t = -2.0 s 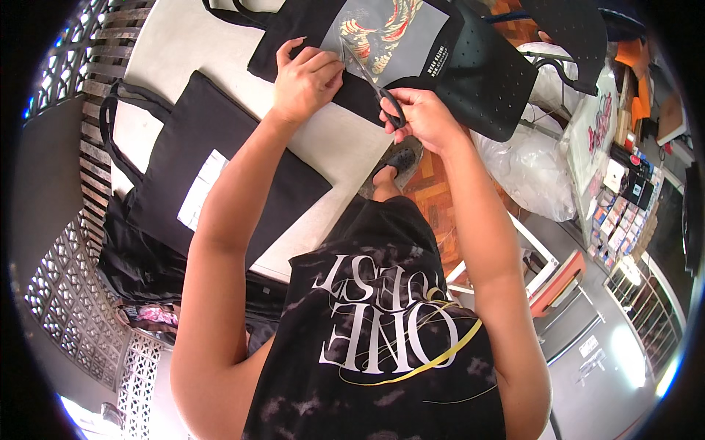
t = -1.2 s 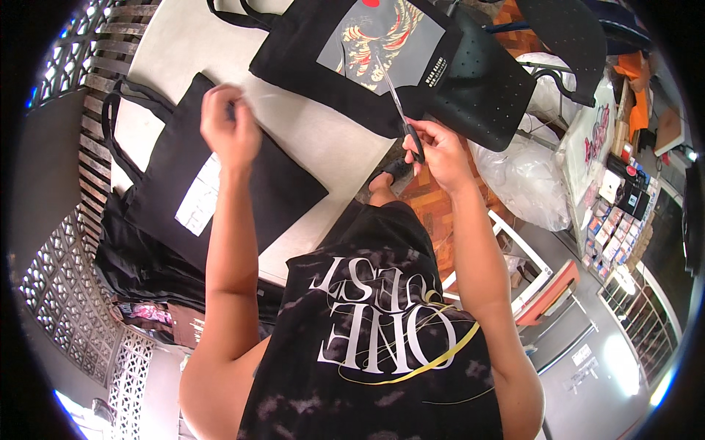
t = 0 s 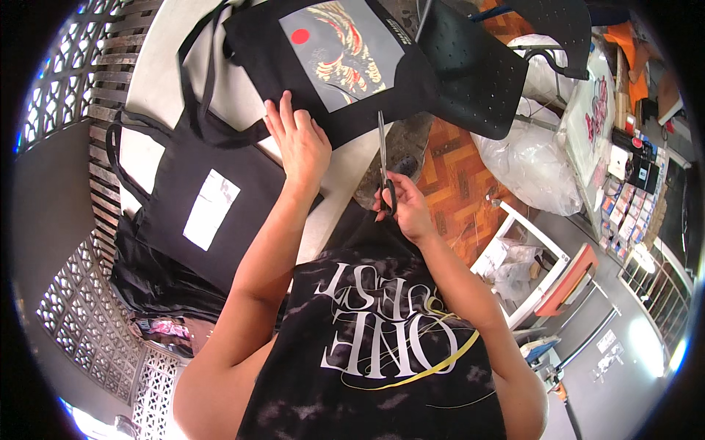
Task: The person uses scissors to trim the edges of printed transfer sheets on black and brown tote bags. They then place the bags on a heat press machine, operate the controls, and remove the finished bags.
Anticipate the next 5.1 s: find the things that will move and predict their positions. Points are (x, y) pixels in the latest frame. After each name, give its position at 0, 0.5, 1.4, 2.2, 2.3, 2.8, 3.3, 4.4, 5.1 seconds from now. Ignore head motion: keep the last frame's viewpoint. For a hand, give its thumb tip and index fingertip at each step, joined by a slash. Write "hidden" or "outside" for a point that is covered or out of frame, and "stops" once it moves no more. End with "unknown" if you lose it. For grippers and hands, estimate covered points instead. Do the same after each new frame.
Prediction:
black-handled scissors: (384, 167) (380, 151) (376, 138) (401, 112) (399, 110) (399, 106) (397, 99) (395, 96) (421, 156)
left hand: (310, 121)/(306, 115) (329, 115)/(327, 113) (348, 124)/(347, 123) (348, 126)/(347, 123) (348, 126)/(347, 123) (347, 125)/(347, 123) (347, 126)/(347, 124) (347, 124)/(346, 123) (306, 203)/(303, 203)
right hand: (384, 192)/(382, 174) (382, 177)/(379, 162) (375, 163)/(372, 151) (422, 133)/(406, 119) (424, 131)/(406, 117) (423, 125)/(406, 110) (418, 114)/(409, 104) (421, 112)/(404, 101) (430, 180)/(422, 166)

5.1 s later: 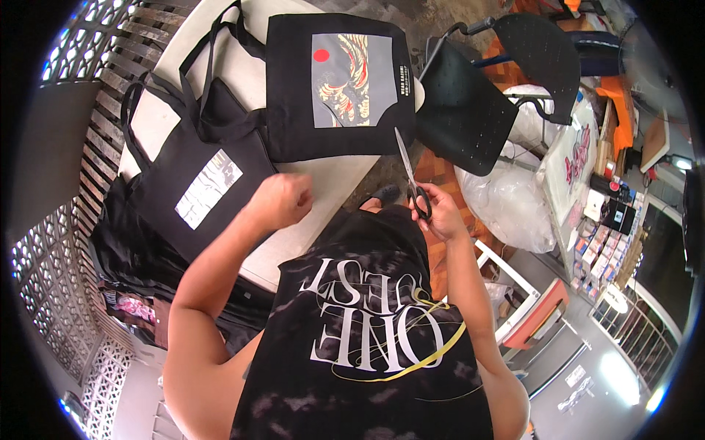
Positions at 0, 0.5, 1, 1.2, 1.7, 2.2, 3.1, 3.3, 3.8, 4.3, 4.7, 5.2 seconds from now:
black-handled scissors: (411, 176) (433, 141) (438, 153) (404, 145) (321, 177) (337, 187) (398, 115) (396, 112) (371, 111) (393, 81) (359, 70) (346, 72)
black tote bag with wave print: (342, 85) (343, 78) (306, 87) (303, 90) (306, 97) (306, 97) (303, 111) (302, 110) (302, 118) (302, 127) (315, 119) (315, 119)
black tote bag with text print: (208, 188) (208, 188) (208, 188) (208, 188) (191, 184) (185, 203) stops
large translucent transfer sheet: (352, 80) (357, 74) (315, 89) (313, 92) (311, 99) (311, 99) (289, 113) (290, 113) (289, 122) (287, 134) (300, 130) (300, 130)
left hand: (301, 200)/(299, 199) (354, 111)/(327, 85) (271, 111)/(276, 74) (310, 111)/(295, 85) (203, 202)/(182, 197) (267, 155)/(260, 140) (346, 138)/(339, 108) (354, 135)/(344, 110) unknown
right hand: (417, 198)/(410, 186) (429, 153)/(425, 143) (435, 167)/(432, 154) (415, 166)/(410, 149) (360, 176)/(349, 166) (376, 178)/(361, 172) (423, 119)/(407, 117) (419, 113)/(404, 111) (395, 110)/(381, 109) (421, 72)/(409, 75) (381, 49)/(375, 58) (363, 46)/(356, 58)

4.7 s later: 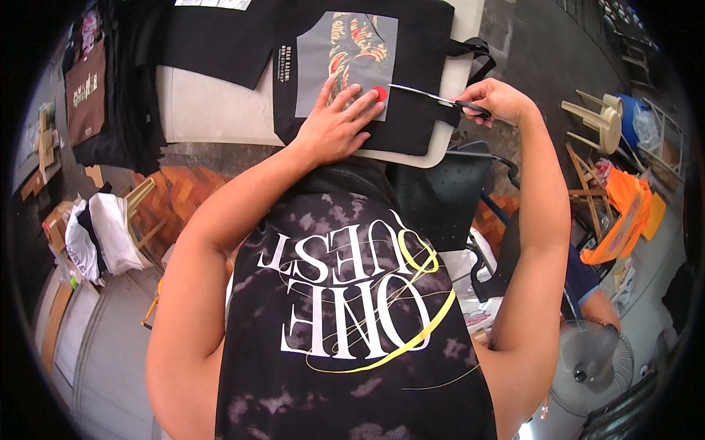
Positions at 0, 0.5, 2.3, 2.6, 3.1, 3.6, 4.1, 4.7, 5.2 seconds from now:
black-handled scissors: (443, 100) (434, 88) (268, 76) (268, 76) (268, 76) (268, 76) (268, 76) (271, 63) (270, 66)
black tote bag with wave print: (359, 70) (359, 70) (359, 70) (359, 70) (359, 70) (359, 70) (359, 70) (382, 74) (383, 75)
large translucent transfer sheet: (347, 60) (347, 60) (347, 60) (347, 60) (347, 60) (347, 60) (347, 60) (371, 69) (375, 70)
small translucent film scrap: hidden hidden (414, 104) (402, 97) (393, 106) (338, 92) (343, 96) (282, 66) (283, 64)
left hand: (366, 135)/(383, 104) (364, 136)/(383, 105) (386, 129)/(408, 112) (373, 122)/(396, 105) (373, 118)/(385, 95) (330, 89)/(329, 84) (335, 94)/(332, 89) (282, 69)/(276, 62) (284, 68)/(277, 64)
right hand: (467, 110)/(454, 107) (463, 92)/(446, 89) (422, 110)/(421, 98) (414, 96)/(415, 91) (414, 106)/(412, 100) (394, 89)/(406, 72) (411, 82)/(414, 82) (411, 134)/(402, 150) (410, 140)/(412, 145)

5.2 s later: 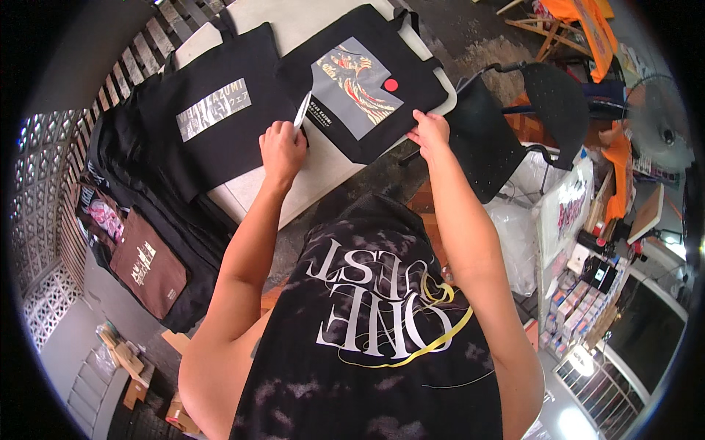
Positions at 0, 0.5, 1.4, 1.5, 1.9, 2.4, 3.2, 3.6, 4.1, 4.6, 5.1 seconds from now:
black-handled scissors: (297, 123) (396, 155) (414, 166) (412, 163) (419, 164) (426, 162) (415, 146) (414, 144) (417, 133) (419, 121) (414, 122)
small translucent film scrap: (295, 131) (388, 142) (355, 131) (359, 134) (357, 135) (345, 124) (366, 142) stops
left hand: (299, 133)/(292, 134) (396, 148)/(393, 154) (356, 132)/(351, 126) (360, 135)/(353, 129) (359, 137)/(351, 130) (346, 126)/(339, 121) (363, 143)/(373, 117) stops
right hand: (416, 110)/(420, 113) (381, 191)/(381, 174) (406, 190)/(406, 172) (405, 189)/(405, 171) (412, 189)/(412, 174) (424, 184)/(425, 173) (424, 165)/(416, 164) (422, 163)/(414, 159) (431, 144)/(421, 140) (433, 125)/(424, 125) (427, 129)/(420, 130)

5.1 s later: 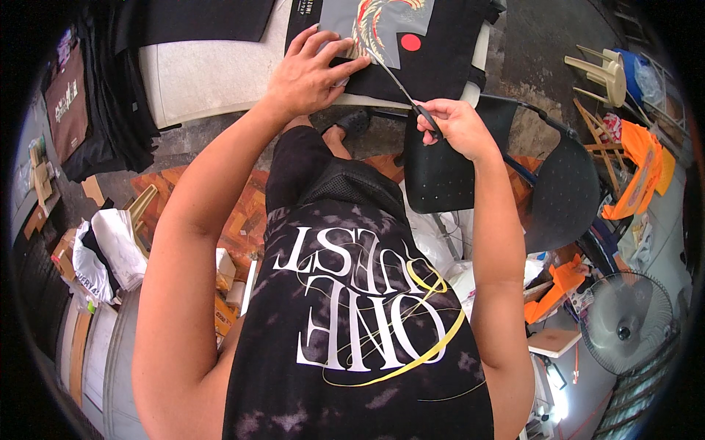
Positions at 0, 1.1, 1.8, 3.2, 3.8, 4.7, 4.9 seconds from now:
black-handled scissors: (409, 97) (394, 93) (387, 86) (384, 82) (435, 55) (440, 45) (439, 45)
small translucent film scrap: (343, 81) hidden hidden (342, 79) (357, 70) (371, 63) (374, 61)
right hand: (420, 115)/(412, 110) (407, 117)/(404, 116) (397, 108)/(395, 109) (400, 108)/(398, 112) (429, 79)/(439, 64) (424, 62)/(436, 61) (423, 61)/(437, 60)

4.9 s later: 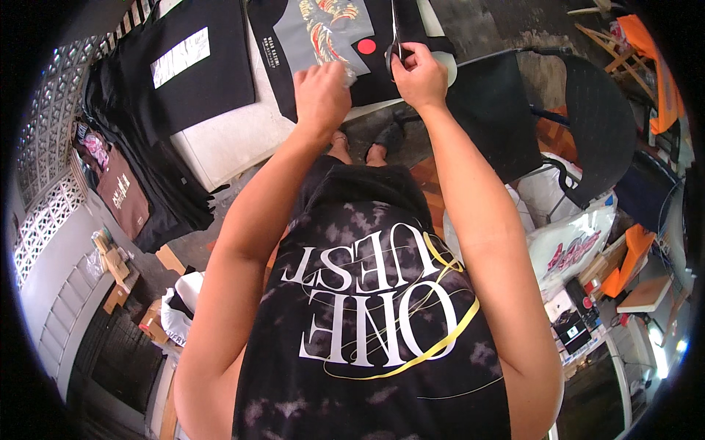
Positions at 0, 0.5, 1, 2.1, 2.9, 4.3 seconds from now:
black-handled scissors: (395, 35) (398, 36) (398, 34) (397, 35) (398, 36) (377, 34)
large translucent transfer sheet: (322, 35) (322, 36) (323, 35) (325, 37) (327, 39) (342, 25)
small translucent film scrap: (349, 77) (303, 72) (287, 59) (294, 38) (295, 30) (316, 91)
left hand: (342, 79)/(339, 71) (313, 70)/(304, 75) (292, 61)/(284, 60) (294, 43)/(291, 34) (305, 42)/(294, 37) (319, 89)/(311, 85)
right hand: (390, 56)/(403, 49) (391, 56)/(404, 50) (391, 57)/(404, 50) (389, 58)/(403, 51) (389, 58)/(403, 52) (361, 59)/(377, 44)

